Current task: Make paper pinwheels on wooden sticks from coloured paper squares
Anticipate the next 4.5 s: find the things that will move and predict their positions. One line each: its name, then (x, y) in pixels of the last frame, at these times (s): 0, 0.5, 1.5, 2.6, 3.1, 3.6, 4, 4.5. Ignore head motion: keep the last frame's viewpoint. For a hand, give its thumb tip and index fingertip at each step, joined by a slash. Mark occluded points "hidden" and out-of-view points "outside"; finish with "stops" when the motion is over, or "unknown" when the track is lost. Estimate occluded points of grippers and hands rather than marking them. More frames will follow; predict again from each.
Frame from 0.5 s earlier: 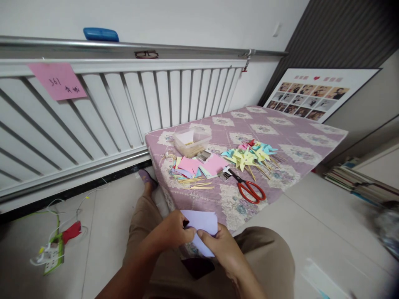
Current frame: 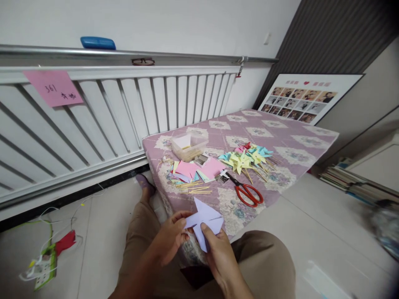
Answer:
purple paper pinwheel: (204, 222) (202, 219) (187, 215) (194, 219) (195, 220) (190, 218) (190, 224) (193, 235)
left hand: (190, 220)/(193, 216) (199, 224)/(199, 219) (185, 212)/(185, 207) (193, 221)/(193, 221) (195, 223)/(194, 224) (188, 217)/(189, 220) (186, 223)/(187, 223) (186, 232)/(191, 235)
right hand: (200, 222)/(198, 217) (200, 220)/(197, 217) (196, 237)/(191, 225) (198, 225)/(200, 237) (199, 226)/(202, 239) (203, 230)/(202, 235) (217, 228)/(214, 221) (210, 244)/(199, 242)

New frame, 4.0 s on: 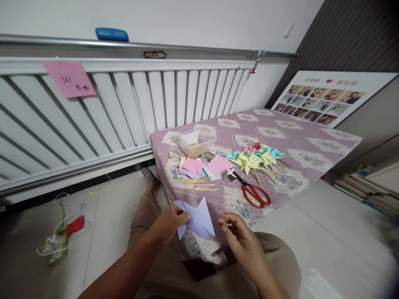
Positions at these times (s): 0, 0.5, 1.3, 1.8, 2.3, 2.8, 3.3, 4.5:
purple paper pinwheel: (196, 219) (200, 230) (204, 229) (205, 229) (204, 228) (203, 226) (204, 226) (208, 189)
left hand: (192, 217)/(193, 218) (193, 226)/(198, 229) (200, 229)/(203, 233) unknown
right hand: (224, 225)/(220, 219) (216, 240)/(206, 237) (209, 228)/(213, 237) (208, 225)/(212, 235) (209, 225)/(213, 233) (208, 225)/(210, 208) (209, 224)/(212, 200) (231, 189)/(228, 194)

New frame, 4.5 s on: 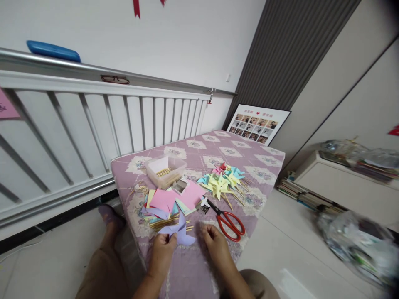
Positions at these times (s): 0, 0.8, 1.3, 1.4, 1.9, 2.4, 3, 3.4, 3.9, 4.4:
left hand: (178, 231)/(180, 232) (179, 232)/(181, 231) (178, 232)/(181, 230) (178, 232)/(181, 228) (176, 232)/(179, 232) (175, 234)/(175, 242) (175, 234)/(176, 237) (176, 232)/(177, 236) (178, 235)/(178, 238) (178, 235)/(181, 236)
right hand: (204, 226)/(202, 232) (200, 209)/(200, 205) (199, 206)/(200, 202) (200, 204)/(201, 202) (198, 241)/(198, 247) (197, 245)/(194, 246) (192, 248)/(191, 254) unknown

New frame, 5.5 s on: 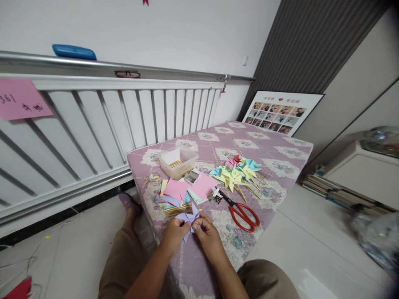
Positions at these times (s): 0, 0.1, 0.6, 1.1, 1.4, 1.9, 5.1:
right hand: (194, 224)/(194, 228) (194, 223)/(195, 229) (195, 224)/(196, 218) (193, 224)/(192, 225) (193, 223)/(192, 225) (193, 222)/(193, 227) (206, 216)/(203, 219)

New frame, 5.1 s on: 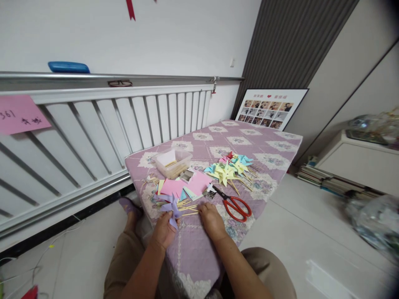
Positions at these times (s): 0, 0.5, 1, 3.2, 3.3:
wooden stick: (190, 213) (194, 221) (192, 235) (174, 266) (174, 266)
right hand: (201, 210)/(198, 213) (205, 230)/(203, 233) (197, 235)/(199, 242) (177, 263)/(175, 278) (178, 263)/(176, 278)

